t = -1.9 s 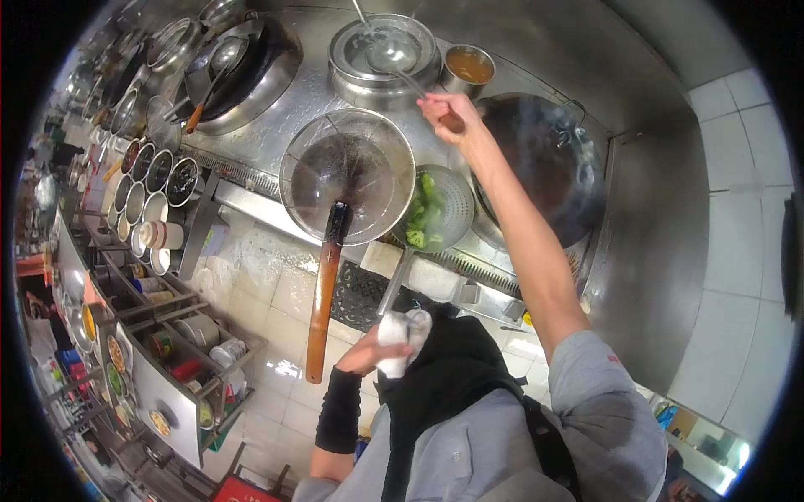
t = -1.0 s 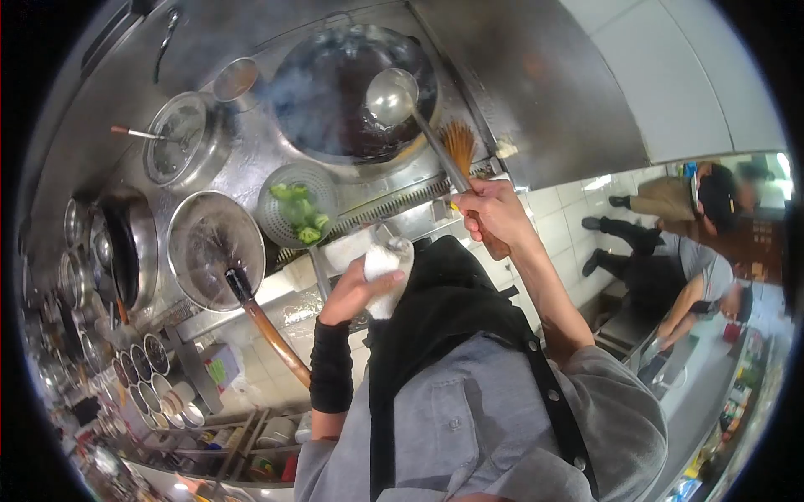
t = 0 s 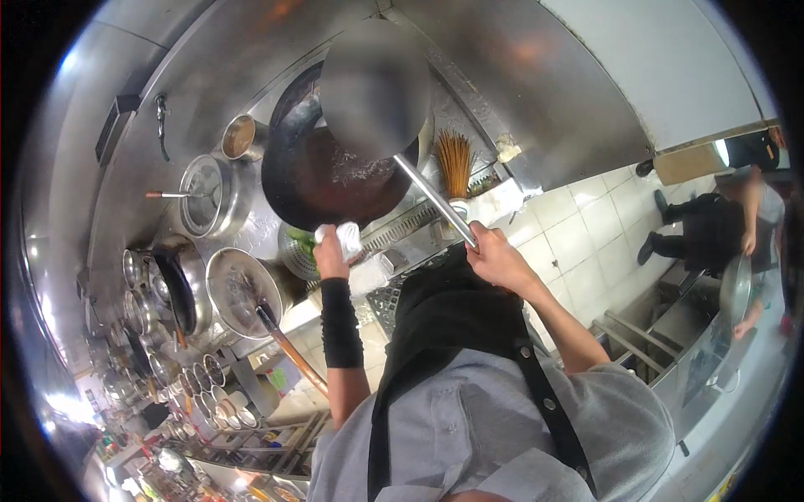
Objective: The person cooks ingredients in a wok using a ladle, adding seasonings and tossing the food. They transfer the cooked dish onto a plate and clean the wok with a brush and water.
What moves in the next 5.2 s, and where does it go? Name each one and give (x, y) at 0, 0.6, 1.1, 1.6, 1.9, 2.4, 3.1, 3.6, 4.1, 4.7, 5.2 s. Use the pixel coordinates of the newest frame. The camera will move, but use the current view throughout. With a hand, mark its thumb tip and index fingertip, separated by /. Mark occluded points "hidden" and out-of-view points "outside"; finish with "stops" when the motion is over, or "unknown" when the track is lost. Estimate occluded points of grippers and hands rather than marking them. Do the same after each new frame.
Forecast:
long steel ladle with wooden grip: (421, 183) (400, 193) (431, 184) (385, 174) (360, 135) (269, 194) (245, 274) (254, 285) (300, 266) (287, 276) (270, 330)
white folded cloth: (342, 238) (303, 231) (311, 211) (295, 229) (362, 214) (362, 269) (375, 272) (361, 280) stops
black wok: (339, 151) (333, 138) (353, 119) (326, 139) (338, 139) (337, 126) stops
mesh strainer with wooden handle: (251, 301) (251, 301) (251, 301) (251, 301) (251, 301) (251, 301) (251, 301) (251, 301) (253, 299) (243, 320) (219, 353)
left hand: (330, 225)/(338, 225) (309, 219)/(300, 230) (322, 207)/(291, 203) (298, 218)/(291, 231) (338, 209)/(353, 223) (366, 269)/(349, 273) (343, 321)/(331, 307) outside/(253, 495) (333, 383)/(308, 381) (333, 403)/(324, 399) (324, 413)/(314, 410)
right hand: (475, 250)/(477, 242) (462, 255)/(465, 249) (474, 254)/(483, 247) (453, 235)/(453, 227) (413, 201)/(416, 191) (328, 229)/(323, 218) (294, 314)/(293, 295) (295, 315)/(296, 307) (345, 311)/(341, 298) (338, 316)/(332, 303) (314, 345)/(313, 338)

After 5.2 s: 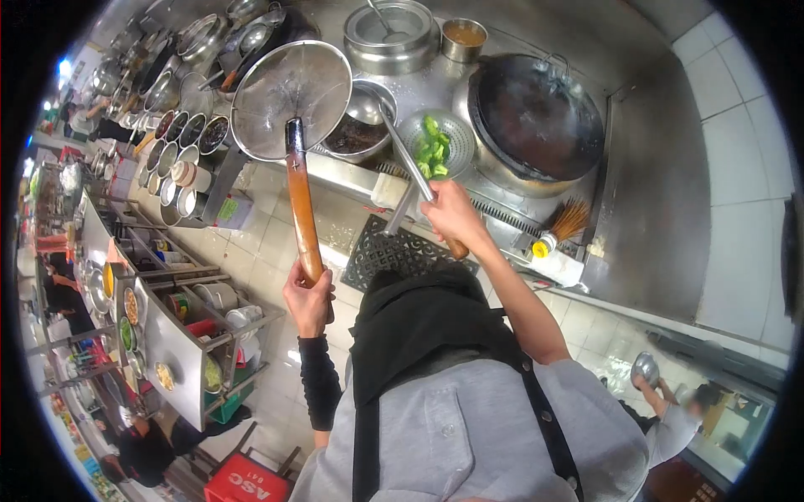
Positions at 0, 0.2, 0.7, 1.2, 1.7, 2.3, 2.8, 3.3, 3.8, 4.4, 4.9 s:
long steel ladle with wooden grip: (402, 151) (388, 153) (435, 146) (582, 173) (529, 160) (217, 137) (146, 171) (149, 172) (151, 137) (439, 72) (549, 116)
mesh strainer with wooden handle: (293, 113) (288, 121) (296, 123) (354, 120) (359, 122) (358, 114) (351, 115) stops
left hand: (328, 270)/(315, 257) (320, 276)/(308, 261) (316, 268)/(308, 255) (332, 258)/(320, 243) (326, 257)/(296, 234) (300, 282)/(297, 273) (49, 319)/(54, 321) (52, 263)/(56, 267) (52, 242)/(56, 248) (57, 205)/(62, 215) (85, 142)/(105, 120)
right hand: (426, 205)/(423, 200) (414, 200)/(414, 203) (459, 196)/(447, 187) (568, 234)/(571, 225) (518, 215)/(517, 207) (249, 174)/(247, 168) (159, 174)/(165, 173) (158, 175)/(159, 174) (162, 138)/(159, 144) (450, 101)/(442, 98) (534, 157)/(542, 154)

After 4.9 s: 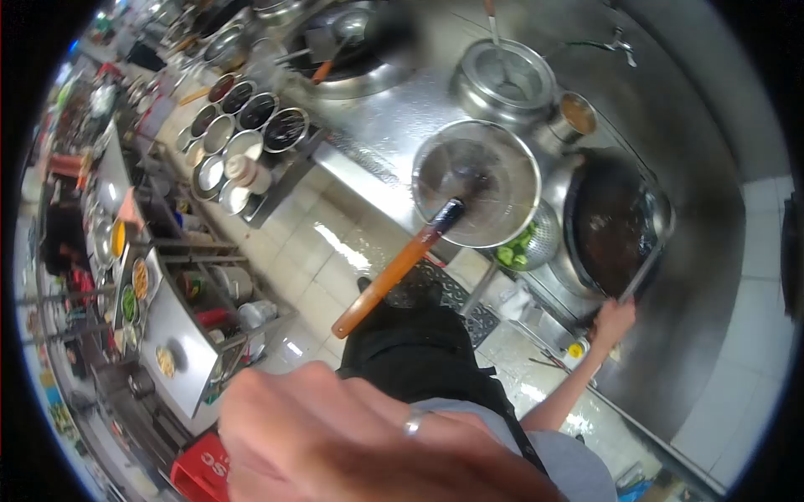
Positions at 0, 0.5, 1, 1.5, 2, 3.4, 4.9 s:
long steel ladle with wooden grip: (643, 270) (600, 186) (586, 174) (593, 190) (618, 223) (642, 243) (522, 103)
steel canister of white starch: (244, 148) (244, 148) (244, 154) (224, 111) (375, 29) (539, 52) (490, 56)
left hand: outside (203, 186)/(210, 184) (227, 167)/(226, 173) (206, 117)/(204, 122) (380, 41)/(377, 38) (528, 48)/(524, 47) (473, 50)/(465, 52)
right hand: (617, 302)/(622, 299) (575, 229)/(585, 219) (562, 219)/(572, 214) (566, 227)/(577, 222) (582, 270)/(597, 263) (593, 282)/(601, 274) (519, 172)/(532, 152)

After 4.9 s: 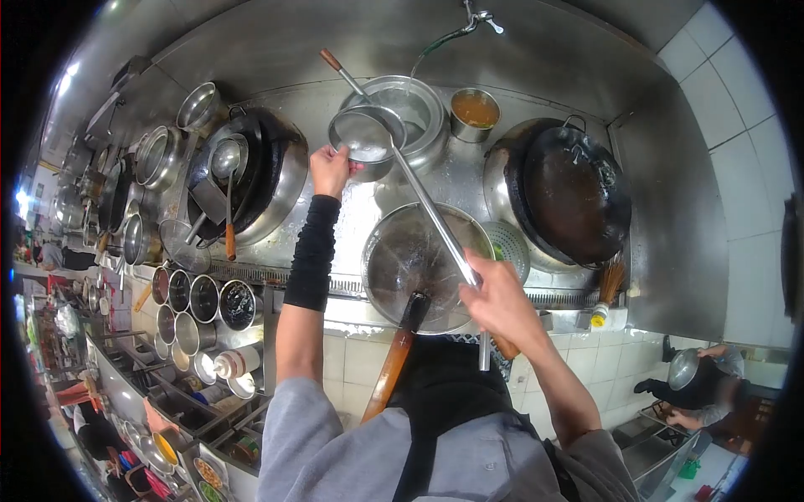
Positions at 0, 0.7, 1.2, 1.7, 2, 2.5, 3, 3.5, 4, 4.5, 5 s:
long steel ladle with wooden grip: (427, 205) (438, 202) (514, 200) (597, 244) (607, 249) (583, 252) (573, 256) (602, 257) (627, 263) stops
steel canister of white starch: (366, 141) (386, 143) (415, 143) (364, 145) (222, 268) (166, 383) (207, 339) (217, 343) stops
left hand: (346, 147)/(341, 156) (368, 140)/(361, 149) (401, 140)/(394, 146) (336, 161)/(340, 166) (210, 320)/(217, 321) (171, 408)/(173, 407) (206, 364)/(208, 366) (410, 384)/(406, 353) (552, 338)/(555, 341) (559, 327)/(567, 332) (576, 356)/(573, 373)
right hand: (463, 288)/(463, 249) (468, 280)/(466, 265) (541, 267)/(524, 249) (591, 282)/(587, 279) (606, 302)/(609, 292) (589, 278)/(591, 283) (575, 276)/(578, 284) (591, 287)/(590, 286) (622, 299)/(622, 289) (632, 294)/(629, 282) (631, 298)/(628, 293)

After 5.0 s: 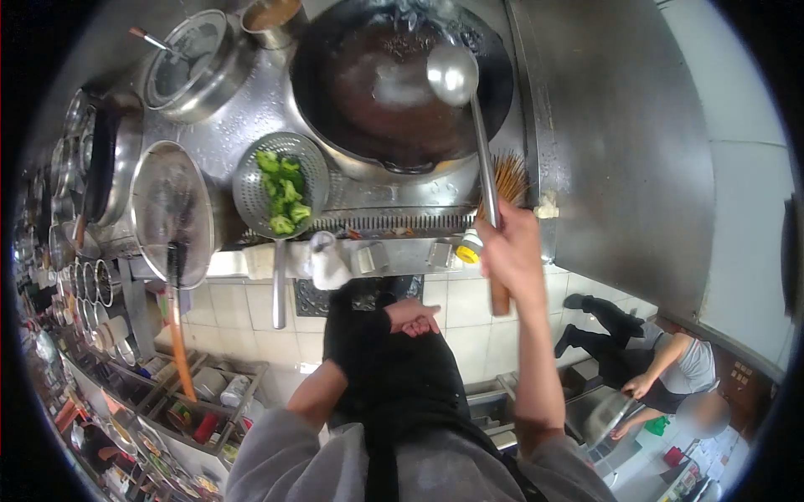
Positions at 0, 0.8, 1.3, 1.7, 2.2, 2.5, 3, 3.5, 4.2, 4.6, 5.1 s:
long steel ladle with wooden grip: (482, 153) (430, 140) (472, 131) (474, 124) (492, 145) (464, 130) (510, 142) (532, 167) (511, 153) (510, 195) (485, 214)
white folded cloth: (328, 262) (328, 262) (328, 262) (328, 262) (328, 262) (328, 262) (328, 262) (328, 262) (328, 262) (334, 263) (375, 199)
perforated steel skimmer: (281, 187) (281, 187) (281, 187) (280, 185) (280, 207) (282, 227) (340, 90) (257, 110) (277, 195) stops
broccoli florets: (283, 191) (283, 191) (283, 191) (283, 189) (281, 208) (284, 227) (336, 90) (411, 87) (411, 87) (410, 83) (426, 86)
left hand: (438, 307)/(435, 331) outside (404, 180)/(407, 171) (276, 292)/(249, 291) (280, 303)/(293, 293) (299, 367)/(304, 346) (342, 232)/(330, 224) (304, 290)/(300, 270) (307, 277)/(276, 255) (331, 255)/(321, 249) (356, 170)/(383, 178)
right hand: (481, 224)/(478, 214) (425, 201)/(422, 197) (469, 206)/(467, 203) (474, 193)/(470, 192) (486, 211)/(485, 215) (465, 194)/(466, 193) (509, 233)/(504, 212) (524, 272)/(529, 261) (522, 249)/(520, 225) (537, 287)/(531, 255) (516, 305)/(517, 285)

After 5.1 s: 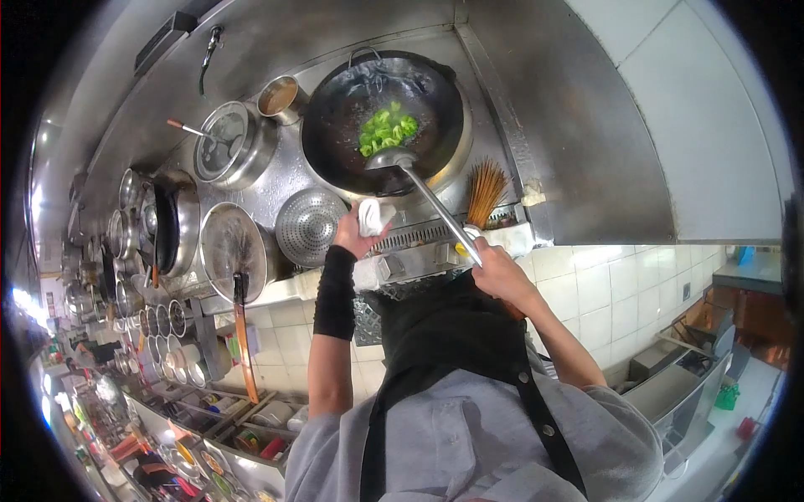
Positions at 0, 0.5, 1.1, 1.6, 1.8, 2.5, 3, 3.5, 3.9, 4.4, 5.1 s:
long steel ladle with wooden grip: (436, 205) (428, 183) (434, 193) (443, 220) (422, 177) (421, 180) (436, 206) (409, 217) (417, 217) (409, 207) (395, 191)
white folded cloth: (373, 217) (404, 218) (403, 213) (399, 210) (402, 244) (409, 253) (380, 258) (394, 252) (342, 257) (379, 258) (345, 242)
black wok: (383, 123) (389, 135) (386, 134) (386, 133) (388, 143) (393, 149) (381, 156) (413, 165) (373, 147) (393, 164) (381, 141)
broccoli florets: (387, 131) (387, 132) (383, 142) (382, 155) (371, 112) (370, 108) (370, 156) (381, 169) (371, 158) (367, 152) (337, 126)
left hand: (355, 199)/(377, 202) (397, 206)/(408, 208) (393, 198)/(403, 199) (387, 198)/(397, 198) (397, 232)/(403, 232) (420, 259)/(404, 233) (385, 250)/(375, 249) (395, 242)/(400, 247) (356, 256)/(338, 247) (383, 252)/(378, 244) (352, 240)/(340, 232)
right hand: (480, 267)/(481, 253) (469, 238)/(470, 227) (475, 245)/(473, 236) (496, 274)/(489, 261) (464, 241)/(463, 231) (468, 248)/(466, 229) (444, 254)/(440, 252) (438, 252)/(418, 252) (446, 254)/(435, 252) (449, 247)/(429, 243) (457, 254)/(429, 245)

